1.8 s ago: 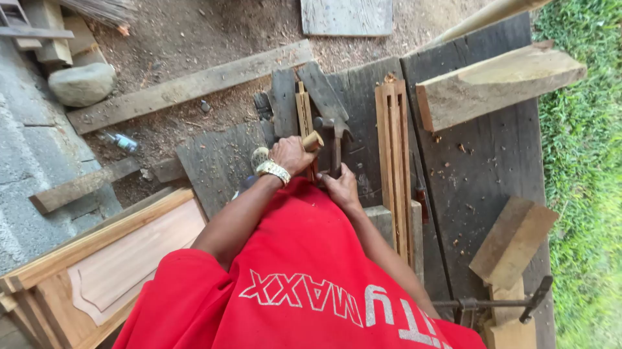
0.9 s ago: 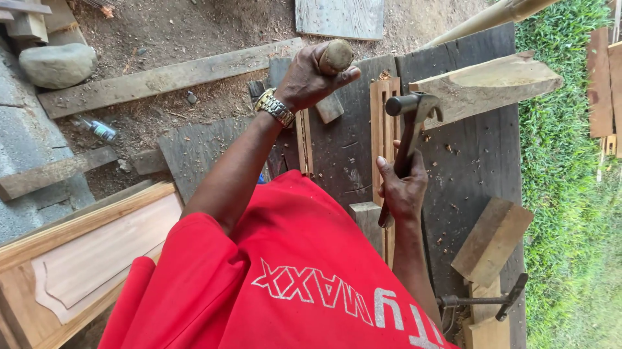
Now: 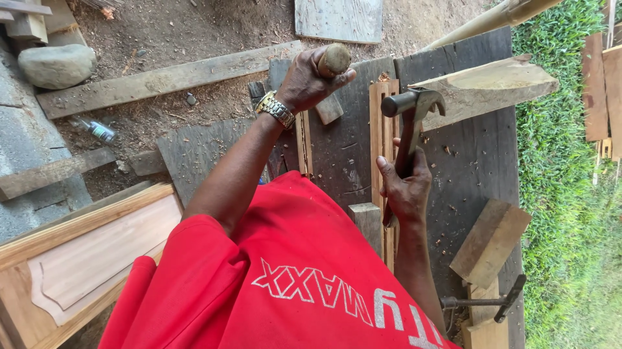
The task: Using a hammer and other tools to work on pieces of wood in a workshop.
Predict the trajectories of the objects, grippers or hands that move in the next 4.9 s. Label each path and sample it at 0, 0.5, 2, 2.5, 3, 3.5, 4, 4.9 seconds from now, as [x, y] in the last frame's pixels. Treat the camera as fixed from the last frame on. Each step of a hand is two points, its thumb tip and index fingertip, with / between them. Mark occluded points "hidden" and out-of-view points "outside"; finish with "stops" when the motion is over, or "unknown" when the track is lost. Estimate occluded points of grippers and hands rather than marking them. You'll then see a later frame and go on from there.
claw hammer: [409, 134] [381, 95] [382, 134] [358, 105] [348, 100] [381, 122] [394, 136] [394, 137]
wooden-handled chisel: [328, 64] [325, 75] [307, 83] [301, 77] [311, 79] [320, 80] [318, 64] [324, 68]
left hand: [355, 75]/[343, 62] [342, 89]/[338, 72] [335, 87]/[327, 83] [326, 87]/[323, 74] [321, 99]/[320, 71] [343, 91]/[333, 82] [348, 74]/[332, 66] [351, 81]/[336, 79]
right hand: [380, 160]/[396, 142] [371, 129]/[390, 119] [384, 146]/[415, 126] [381, 137]/[393, 119] [373, 140]/[381, 116] [370, 150]/[386, 147] [374, 160]/[394, 163] [374, 161]/[391, 154]

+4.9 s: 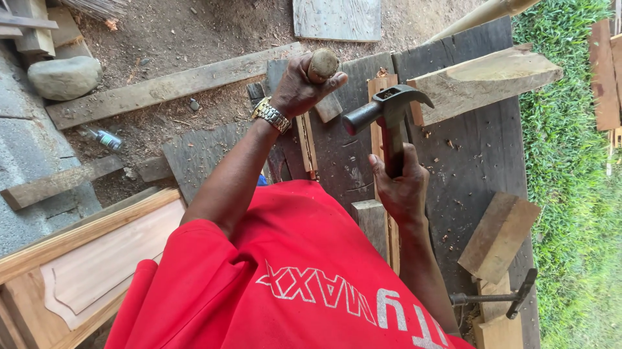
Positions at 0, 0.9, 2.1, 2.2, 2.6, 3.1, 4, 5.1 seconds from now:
claw hammer: [392, 134] [387, 110] [357, 121] [339, 109] [365, 130] [345, 112] [379, 143] [328, 166]
wooden-handled chisel: [320, 69] [321, 85] [298, 89] [299, 91] [304, 97] [303, 90] [307, 73] [313, 92]
left hand: [347, 80]/[332, 79] [345, 93]/[331, 87] [318, 101]/[317, 81] [321, 107]/[322, 91] [322, 104]/[322, 84] [320, 112]/[319, 80] [338, 85]/[327, 85] [337, 109]/[331, 98]
right hand: [372, 158]/[389, 151] [373, 141]/[392, 130] [378, 147]/[390, 120] [365, 142]/[372, 124] [384, 148]/[396, 122] [371, 146]/[380, 122] [362, 163]/[379, 161] [311, 190]/[322, 183]

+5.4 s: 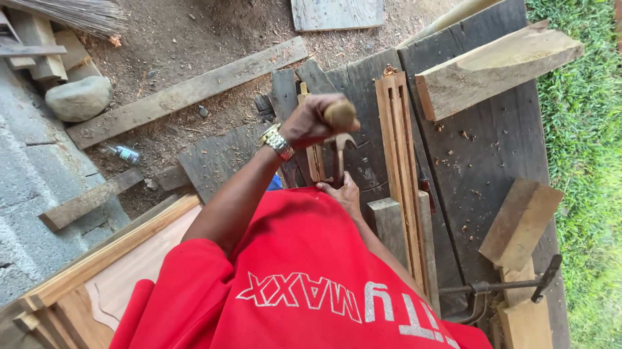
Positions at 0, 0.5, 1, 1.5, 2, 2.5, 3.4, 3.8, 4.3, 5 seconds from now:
claw hammer: [340, 160] [355, 163] [371, 189] [374, 191] [377, 191] [373, 193] [374, 191] [372, 190] [404, 190] [406, 184]
wooden-handled chisel: [335, 115] [321, 98] [320, 144] [311, 192] [286, 193] [259, 208] [307, 127] [263, 85] [334, 51] [326, 53]
short grooved wooden rail: [313, 151] [313, 151] [308, 117] [305, 158] [288, 159] [245, 174] [297, 103] [300, 140] stops
left hand: [357, 133]/[348, 120] [340, 102]/[328, 88] [321, 152]/[301, 130] [307, 201]/[296, 179] [296, 194]/[274, 166] [269, 206]/[237, 192] [314, 134]/[283, 107] [293, 92]/[274, 85] [361, 72]/[345, 53] [351, 68]/[339, 57]
right hand: [318, 184]/[331, 178] [332, 182]/[343, 183] [353, 209]/[359, 208] [358, 211]/[364, 213] [360, 209]/[368, 213] [359, 213]/[366, 215] [358, 211]/[368, 210] [357, 211]/[365, 204] [383, 208]/[394, 200] [386, 205]/[400, 187]

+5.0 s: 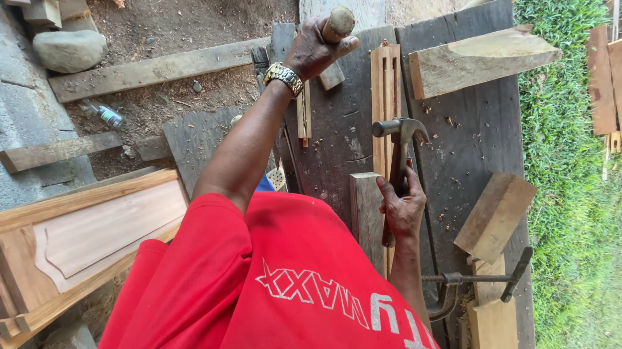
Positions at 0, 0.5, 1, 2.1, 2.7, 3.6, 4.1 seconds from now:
claw hammer: [399, 160] [397, 157] [402, 142] [402, 140] [406, 119] [373, 50] [369, 49]
wooden-handled chisel: [335, 27] [333, 26] [334, 31] [335, 31] [332, 36] [317, 48] [315, 51]
left hand: [358, 43]/[347, 34] [356, 42]/[346, 34] [355, 46]/[343, 37] [354, 47]/[341, 38] [353, 51]/[341, 42] [342, 57]/[333, 43] [338, 63]/[330, 43]
right hand: [380, 179]/[393, 164] [379, 179]/[397, 160] [382, 165]/[400, 147] [382, 163]/[400, 144] [386, 147]/[408, 122] [361, 96]/[388, 59] [362, 97]/[390, 53]

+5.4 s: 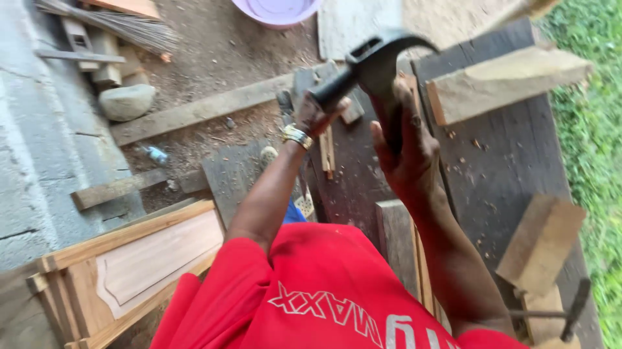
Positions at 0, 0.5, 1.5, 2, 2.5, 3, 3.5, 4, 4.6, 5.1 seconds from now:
claw hammer: [381, 89] [357, 99] [347, 160] [345, 154] [345, 148] [344, 147] [364, 152] [382, 166] [389, 156] [397, 118]
wooden-handled chisel: hidden hidden [328, 82] [339, 113] [327, 84] [313, 70] [330, 77] [330, 75] [331, 82] [326, 87]
left hand: [348, 101]/[342, 76] [351, 103]/[344, 91] [350, 91]/[338, 85] [356, 120]/[350, 104] [352, 90]/[341, 84] [351, 92]/[344, 85] [352, 87]/[340, 81] [351, 86]/[341, 75] [351, 91]/[341, 83] [348, 93]/[336, 88]
right hand: [374, 123]/[408, 97] [364, 130]/[384, 93] [353, 179]/[357, 168] [348, 178]/[352, 149] [346, 175]/[359, 145] [347, 174]/[356, 142] [357, 172]/[371, 154] [373, 187]/[387, 166] [378, 181]/[397, 156] [381, 151]/[410, 117]

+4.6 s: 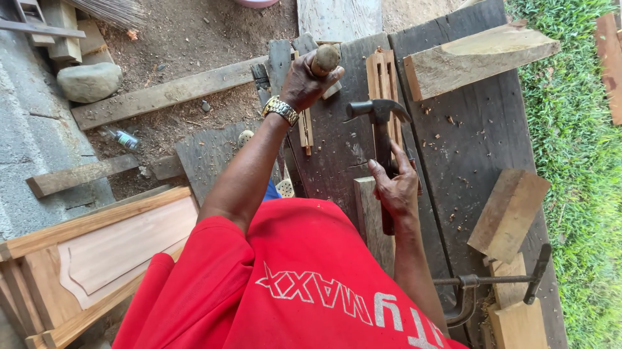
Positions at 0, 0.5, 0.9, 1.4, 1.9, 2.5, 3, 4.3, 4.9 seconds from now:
claw hammer: [381, 139] [391, 95] [343, 85] [343, 72] [383, 55] [410, 72] [358, 69] [365, 160] [344, 159]
wooden-handled chisel: [323, 62] [318, 67] [308, 80] [309, 75] [306, 77] [302, 78] [310, 84] [325, 75] [315, 74]
left hand: [344, 71]/[333, 64] [340, 75]/[328, 69] [333, 84]/[325, 76] [332, 81]/[324, 69] [329, 83]/[322, 66] [322, 84]/[316, 76] [328, 92]/[326, 79] [336, 99]/[316, 73] [329, 87]/[326, 77]
right hand: [370, 163]/[389, 138] [375, 130]/[404, 94] [351, 126]/[363, 81] [356, 113]/[369, 69] [373, 101]/[417, 67] [385, 109]/[442, 58] [367, 118]/[389, 73] [357, 176]/[368, 164] [331, 178]/[343, 175]

